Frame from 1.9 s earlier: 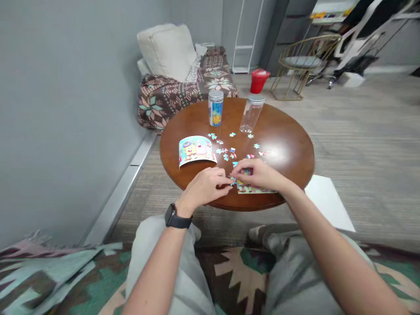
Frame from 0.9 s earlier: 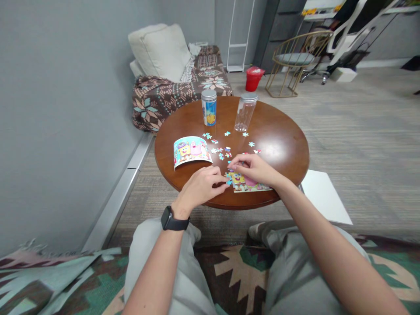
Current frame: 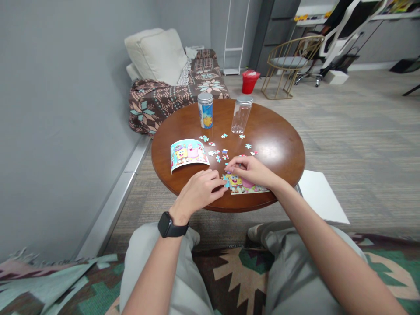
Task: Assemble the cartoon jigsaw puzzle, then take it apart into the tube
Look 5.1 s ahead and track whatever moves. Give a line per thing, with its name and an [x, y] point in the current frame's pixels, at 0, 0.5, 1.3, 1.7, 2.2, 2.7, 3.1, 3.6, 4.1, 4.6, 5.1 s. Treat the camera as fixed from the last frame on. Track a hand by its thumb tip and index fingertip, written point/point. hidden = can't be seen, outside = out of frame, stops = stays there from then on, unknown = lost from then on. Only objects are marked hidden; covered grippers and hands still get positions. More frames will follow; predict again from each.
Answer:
left hand: [225, 187]/[224, 187] [224, 189]/[226, 178] [225, 189]/[231, 182] [213, 168]/[214, 153] [210, 171]/[208, 163] stops
right hand: [227, 171]/[224, 172] [234, 156]/[232, 159] [261, 141]/[260, 143] [255, 147]/[252, 150] [253, 154]/[250, 153] [251, 153]/[252, 155] [248, 153]/[249, 156] [250, 152]/[249, 151] [250, 154]/[253, 157] [239, 155]/[237, 157] [228, 158]/[227, 159]

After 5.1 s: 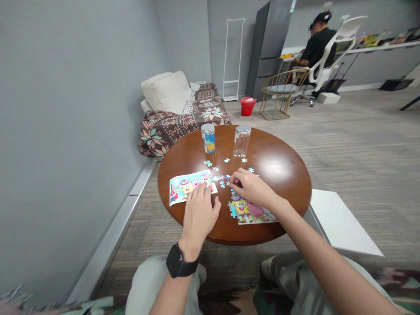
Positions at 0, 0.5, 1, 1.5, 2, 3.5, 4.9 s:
right hand: [232, 183]/[232, 184] [233, 181]/[231, 182] [226, 188]/[223, 186] [225, 189]/[226, 189] [258, 165]/[255, 165] [247, 168]/[244, 163] [242, 177]/[240, 175]

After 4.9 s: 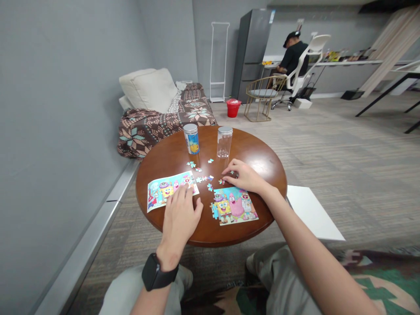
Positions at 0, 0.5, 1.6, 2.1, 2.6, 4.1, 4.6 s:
right hand: [224, 177]/[223, 176] [233, 169]/[228, 170] [231, 172]/[225, 171] [235, 170]/[225, 171] [249, 169]/[239, 165] [214, 187]/[210, 188] [211, 192]/[209, 193]

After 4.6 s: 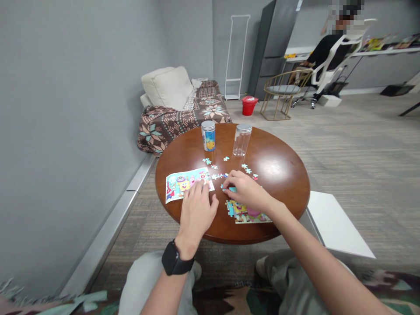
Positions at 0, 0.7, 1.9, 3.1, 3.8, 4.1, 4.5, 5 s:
pale turquoise puzzle piece: [205, 160] [205, 160] [203, 164] [233, 182] [236, 180] [248, 172] [252, 174] [268, 173]
right hand: [227, 190]/[224, 190] [226, 190]/[219, 188] [206, 164]/[205, 161] [232, 182]/[235, 181] [236, 177]/[234, 176] [249, 170]/[247, 167] [249, 173]/[250, 169] [269, 172]/[265, 170]

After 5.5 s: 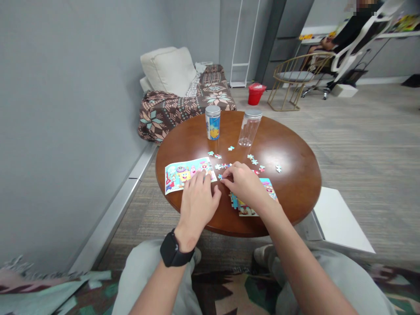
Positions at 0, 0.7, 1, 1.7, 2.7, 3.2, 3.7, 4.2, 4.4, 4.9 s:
blue puzzle piece: [220, 178] [229, 170] [232, 173] [234, 185] stops
left hand: [214, 184]/[212, 176] [220, 192]/[224, 184] [226, 203]/[229, 190] [226, 204]/[232, 197] [226, 204]/[232, 195] [225, 203]/[230, 192] [232, 206]/[238, 193] [222, 190]/[222, 178] stops
right hand: [224, 177]/[224, 179] [229, 172]/[226, 175] [230, 175]/[227, 171] [234, 181]/[232, 182] [237, 170]/[233, 174] [275, 153]/[267, 157] [287, 157]/[280, 156] [284, 159]/[277, 158] [282, 160]/[275, 159] [254, 161]/[254, 162]

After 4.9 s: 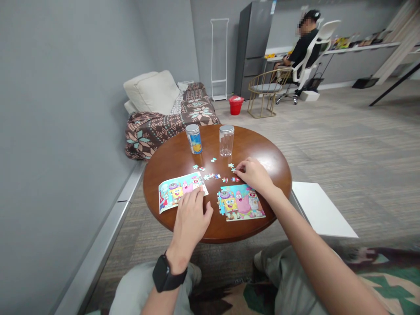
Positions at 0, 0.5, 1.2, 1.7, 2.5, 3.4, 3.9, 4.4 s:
turquoise patterned puzzle piece: [234, 171] [230, 173] [215, 198] [216, 196] [216, 197] hidden hidden hidden
left hand: [207, 202]/[207, 193] [207, 203]/[208, 194] [209, 203]/[210, 194] [214, 207]/[219, 202] [212, 206]/[219, 198] [218, 206]/[213, 203] [217, 206]/[213, 203] [214, 203]/[212, 200]
right hand: [235, 171]/[236, 172] [232, 175]/[232, 174] [218, 194]/[216, 196] [223, 189]/[216, 193] [226, 190]/[218, 193] [225, 185]/[219, 191] [255, 177]/[246, 176] [262, 176]/[254, 172]

